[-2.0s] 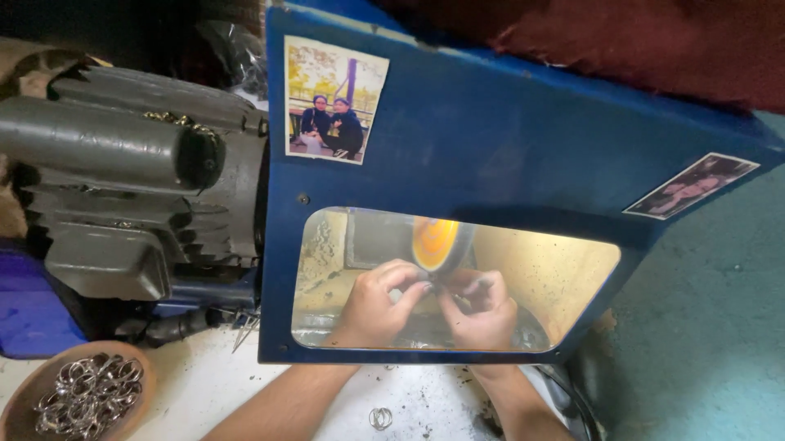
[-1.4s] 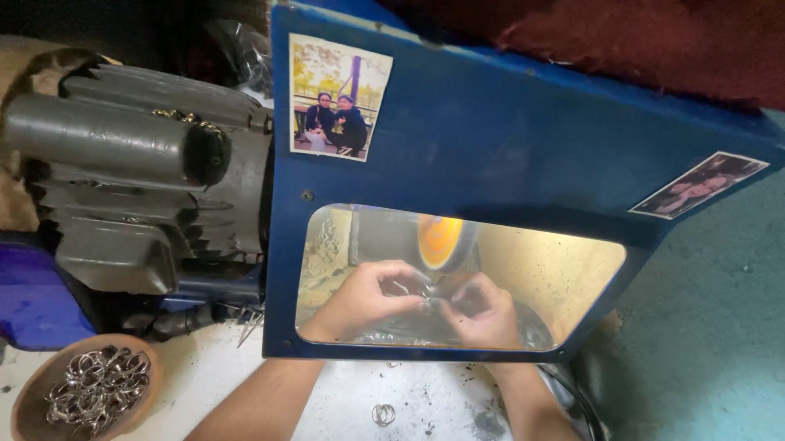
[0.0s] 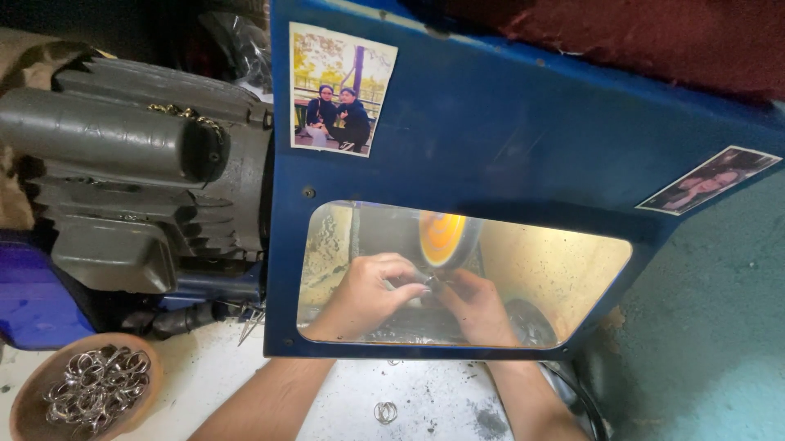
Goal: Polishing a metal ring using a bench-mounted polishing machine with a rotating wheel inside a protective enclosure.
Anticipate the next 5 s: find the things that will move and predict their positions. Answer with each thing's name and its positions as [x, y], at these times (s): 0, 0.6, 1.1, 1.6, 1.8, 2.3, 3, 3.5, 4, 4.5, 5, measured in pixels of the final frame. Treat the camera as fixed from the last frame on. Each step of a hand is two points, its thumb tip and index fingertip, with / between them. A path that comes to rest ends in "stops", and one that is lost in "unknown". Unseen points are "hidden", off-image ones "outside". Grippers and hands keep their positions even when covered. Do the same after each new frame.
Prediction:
silver metal ring: [386, 412] [386, 412] [386, 412] [386, 412] [386, 412] [386, 412] [386, 412] [386, 412] [386, 412] [385, 407] [420, 305]
left hand: [427, 288]/[423, 286] [428, 268]/[422, 268] [421, 272]/[424, 276] [433, 284]/[431, 275] [430, 284]/[430, 276] [425, 272]/[430, 275] [414, 264]/[412, 273] [414, 261]/[414, 275] [412, 260]/[411, 274] [412, 260]/[410, 275] [420, 267]/[419, 274]
right hand: [428, 288]/[424, 279] [423, 269]/[417, 270] [431, 277]/[427, 269] [442, 292]/[446, 284] [443, 295]/[446, 285] [435, 277]/[434, 275] [431, 329]/[429, 331] [433, 307]/[430, 310] [387, 417]/[373, 395] [389, 403]/[375, 392] [424, 311]/[426, 297]

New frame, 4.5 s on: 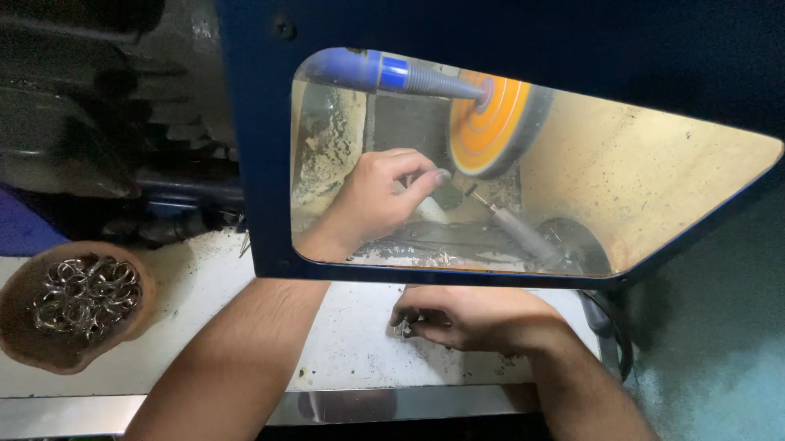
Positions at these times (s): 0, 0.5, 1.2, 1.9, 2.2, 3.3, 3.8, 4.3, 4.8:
silver metal ring: [402, 327] [447, 224] [457, 186] [441, 164] [446, 179] [456, 187] [458, 176] [454, 179] [456, 172]
left hand: [442, 169]/[438, 188] [452, 179]/[449, 187] [458, 193]/[454, 178] [445, 174]/[438, 160] [453, 192]/[448, 174] [457, 198]/[465, 182] [459, 179]/[457, 179] [455, 184]/[458, 196] [456, 177]/[463, 190]
right hand: [407, 329]/[392, 316] [451, 232]/[454, 215] [460, 196]/[471, 178] [480, 187]/[473, 163] [471, 183]/[470, 162] [460, 190]/[451, 176] [460, 178]/[451, 194] [465, 195]/[450, 189] [466, 179]/[458, 204]

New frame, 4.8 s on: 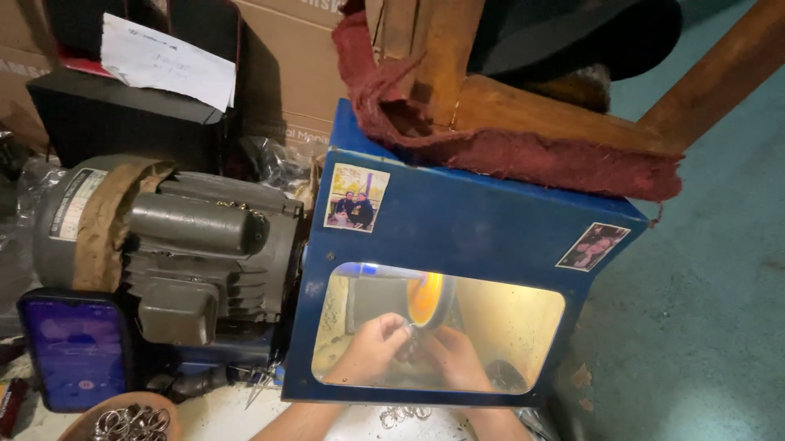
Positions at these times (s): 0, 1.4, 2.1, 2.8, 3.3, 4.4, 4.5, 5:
silver metal ring: [410, 327] [410, 327] [388, 326] [385, 321] [384, 323] [413, 334] stops
green polishing compound block: hidden hidden [405, 344] [424, 347] [416, 342] hidden hidden hidden
left hand: [408, 329]/[414, 339] [410, 329]/[417, 337] [388, 332]/[388, 338] [385, 325]/[381, 322] [383, 326]/[380, 321] [413, 335]/[408, 335] [418, 331]/[415, 334] [409, 336]/[413, 344]
right hand: [414, 328]/[412, 348] [414, 330]/[404, 329] [410, 360]/[408, 344] [411, 357]/[416, 321] [415, 339]/[408, 333] [408, 346]/[414, 333] [411, 334]/[424, 324] [413, 336]/[408, 340]

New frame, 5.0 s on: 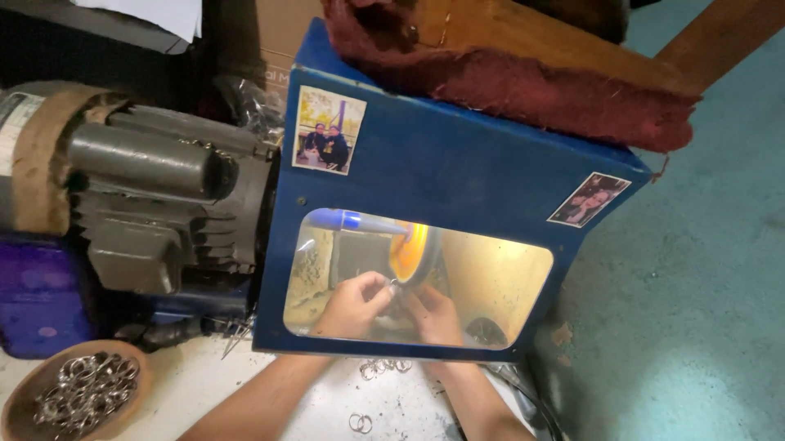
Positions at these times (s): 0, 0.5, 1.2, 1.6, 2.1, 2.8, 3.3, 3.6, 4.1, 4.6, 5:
silver metal ring: [395, 283] [399, 294] [401, 295] [401, 285] [404, 288] [405, 286] [402, 292] [406, 285] [406, 290] [402, 300] [401, 287]
right hand: [397, 288]/[391, 292] [403, 291]/[388, 293] [400, 296]/[393, 298] [402, 286]/[392, 287] [405, 290]/[392, 289] [405, 291]/[395, 284] [402, 296]/[397, 288] [402, 291]/[395, 286] [403, 293]/[400, 297] [396, 309]/[400, 310] [402, 293]/[393, 291]

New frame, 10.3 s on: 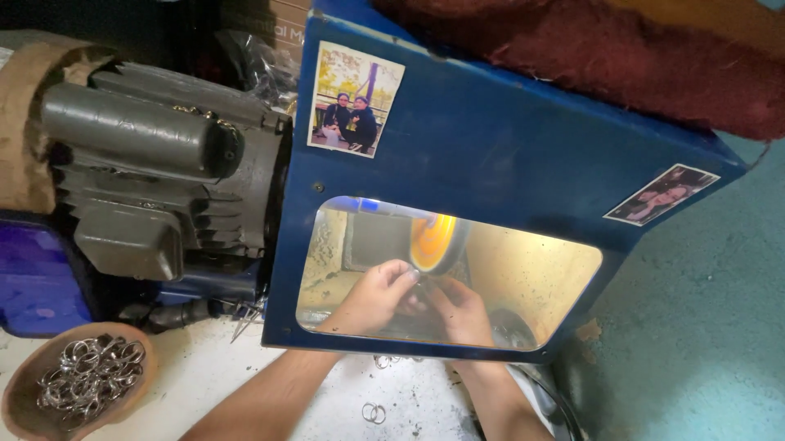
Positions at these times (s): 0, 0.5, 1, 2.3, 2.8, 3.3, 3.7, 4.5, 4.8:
silver metal ring: [418, 274] [415, 276] [412, 268] [397, 273] [392, 264] [392, 264] [400, 269] [424, 280] [421, 278]
green polishing compound block: hidden hidden hidden hidden [411, 300] [426, 289] [408, 302] hidden hidden
left hand: [417, 273]/[422, 286] [416, 278]/[417, 289] [412, 269]/[418, 280] [400, 280]/[399, 262] [394, 276]/[393, 260] [396, 276]/[393, 259] [401, 280]/[400, 269] [424, 281]/[430, 286] [422, 278]/[428, 282]
right hand: [424, 282]/[418, 282] [422, 280]/[416, 279] [418, 270]/[411, 274] [412, 303]/[410, 280] [397, 311]/[399, 285] [422, 284]/[418, 281] [399, 308]/[400, 286] [426, 283]/[416, 278] [423, 278]/[414, 279]

